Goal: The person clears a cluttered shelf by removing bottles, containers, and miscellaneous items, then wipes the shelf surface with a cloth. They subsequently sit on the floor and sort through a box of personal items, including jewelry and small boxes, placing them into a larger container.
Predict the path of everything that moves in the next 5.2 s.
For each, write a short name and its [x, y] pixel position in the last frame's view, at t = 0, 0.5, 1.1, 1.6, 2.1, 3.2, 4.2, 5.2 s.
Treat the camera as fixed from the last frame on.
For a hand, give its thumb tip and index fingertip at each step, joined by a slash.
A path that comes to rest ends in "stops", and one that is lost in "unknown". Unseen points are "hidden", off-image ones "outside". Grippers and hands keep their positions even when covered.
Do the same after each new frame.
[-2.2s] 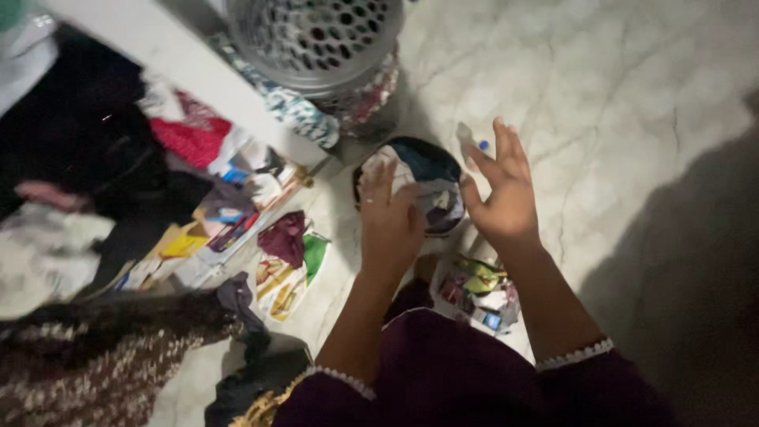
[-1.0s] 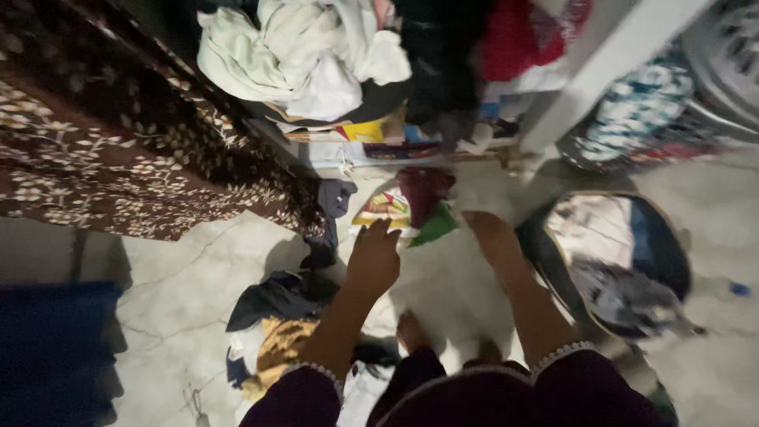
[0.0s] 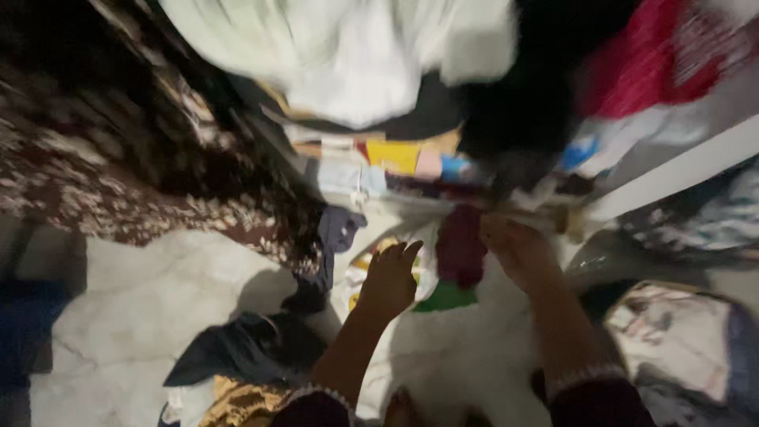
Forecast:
maroon cloth: [461, 246] [574, 189] outside hidden hidden outside outside hidden
left hand: [412, 280]/[419, 242] [674, 216]/[680, 160] unknown
right hand: [499, 230]/[490, 224] outside unknown

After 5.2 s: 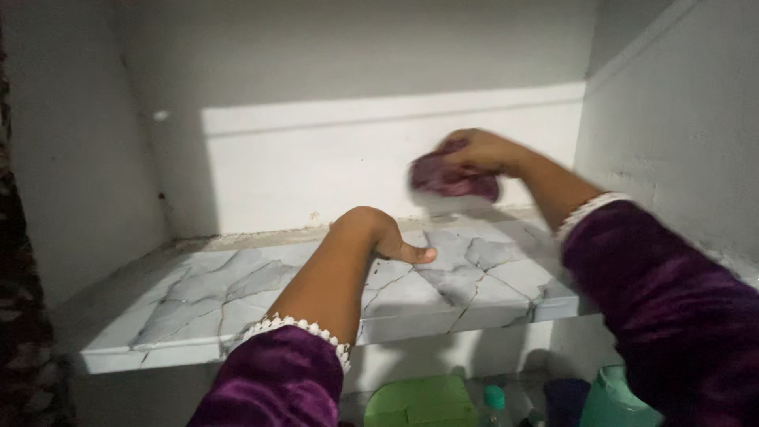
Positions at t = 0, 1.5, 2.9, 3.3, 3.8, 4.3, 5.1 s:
maroon cloth: [454, 177] [407, 214] [491, 213] [409, 215] [400, 213] [323, 259] [295, 268]
left hand: [433, 259]/[385, 250] [356, 180]/[357, 181] [230, 238]/[217, 244] [220, 253]/[197, 256] [217, 268]/[193, 270] [210, 284]/[180, 279] [144, 282]/[129, 295]
right hand: [447, 172]/[437, 166] [397, 216]/[399, 198] [476, 205]/[485, 212] [411, 235]/[419, 235] [388, 215]/[400, 214] [320, 249]/[326, 250] [276, 266]/[287, 252]

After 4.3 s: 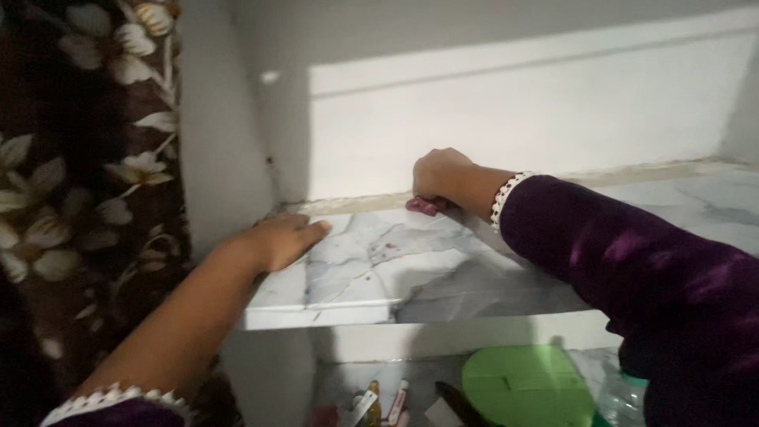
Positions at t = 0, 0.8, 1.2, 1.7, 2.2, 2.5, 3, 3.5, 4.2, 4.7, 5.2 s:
maroon cloth: [429, 204] [401, 213] [406, 216] [309, 263] [286, 274] [271, 232] [276, 312] [390, 211] [194, 314] [482, 138] [268, 177]
left hand: [327, 225]/[301, 220] [273, 221]/[263, 233] [246, 215]/[243, 233] [230, 219]/[238, 234] [211, 215]/[228, 228] [186, 217]/[213, 227] [153, 227]/[202, 223] [136, 223]/[187, 250] outside/[120, 187] [6, 81]/[137, 137] outside/[125, 162]
right hand: [426, 193]/[433, 194] [383, 210]/[393, 196] [369, 204]/[376, 192] [271, 250]/[277, 239] [250, 276]/[254, 267] [248, 245]/[250, 247] [233, 325]/[220, 319] [335, 195]/[339, 183] [143, 308]/[148, 268] [417, 172]/[433, 158] [226, 163]/[242, 139]

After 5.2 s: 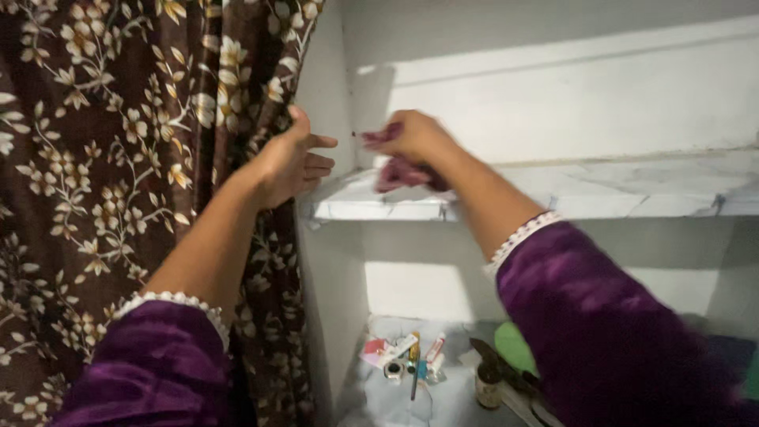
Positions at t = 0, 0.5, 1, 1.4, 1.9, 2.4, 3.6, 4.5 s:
maroon cloth: [403, 168] [439, 223] [398, 217] [344, 242] [458, 191] [367, 236] [669, 216] [714, 126]
left hand: [295, 107]/[329, 144] [305, 171]/[340, 188] [290, 172]/[321, 184] [291, 150]/[325, 173] [272, 132]/[315, 161] [294, 125]/[338, 154] [564, 159]/[534, 178] [544, 166]/[527, 159]
right hand: [381, 154]/[391, 140] [439, 225]/[451, 223] [387, 207]/[389, 204] [327, 241]/[322, 234] [438, 181]/[445, 163] [347, 215]/[358, 208] [636, 184]/[632, 166] [663, 166]/[675, 162]

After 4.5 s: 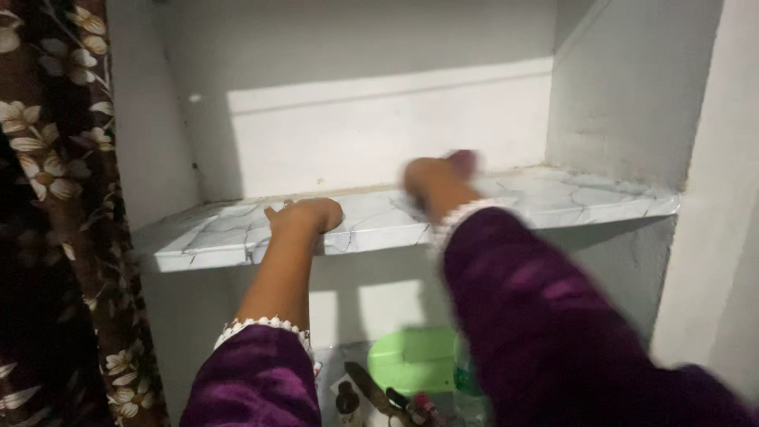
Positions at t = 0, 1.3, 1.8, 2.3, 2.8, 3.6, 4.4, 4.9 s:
maroon cloth: [455, 168] [346, 170] [495, 167] [417, 211] [512, 263] outside outside outside
left hand: [328, 214]/[320, 206] [304, 155]/[290, 173] [370, 189]/[343, 183] [379, 175]/[377, 152] [494, 245]/[498, 180] outside outside outside
right hand: [428, 203]/[439, 197] [375, 182]/[373, 182] [488, 179]/[470, 173] [422, 189]/[399, 177] [588, 280]/[579, 217] outside outside unknown

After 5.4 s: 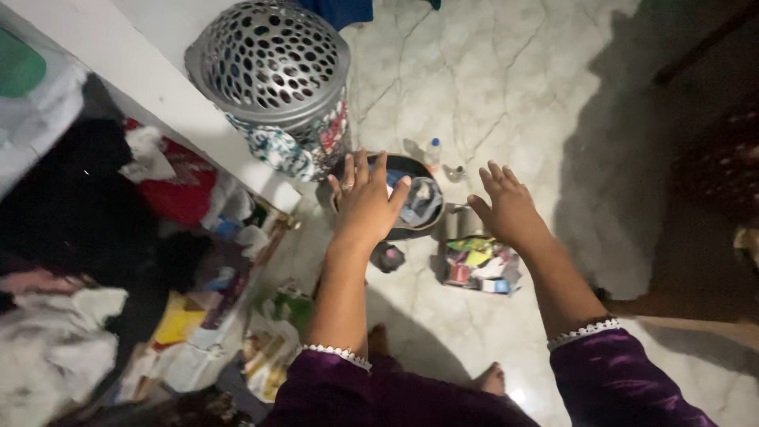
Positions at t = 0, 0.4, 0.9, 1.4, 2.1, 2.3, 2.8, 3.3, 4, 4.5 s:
red and white carton: [458, 274] [458, 274] [458, 274] [458, 274] [458, 274] [458, 274] [458, 274] [445, 297] [425, 308] [408, 307]
left hand: [409, 182]/[382, 153] [490, 188]/[481, 155] [504, 191]/[497, 151] [513, 233]/[502, 193] [516, 235]/[514, 213] [500, 239]/[496, 221] [472, 259]/[473, 246] [459, 307]/[466, 288] [429, 315]/[420, 304] [458, 311]/[454, 304]
right hand: [473, 201]/[485, 171] [538, 203]/[550, 172] [553, 210]/[566, 173] [564, 231]/[569, 191] [558, 245]/[565, 214] [539, 246]/[542, 221] [522, 273]/[524, 253] [524, 292]/[523, 274] [508, 299]/[502, 285] [512, 321]/[506, 304]

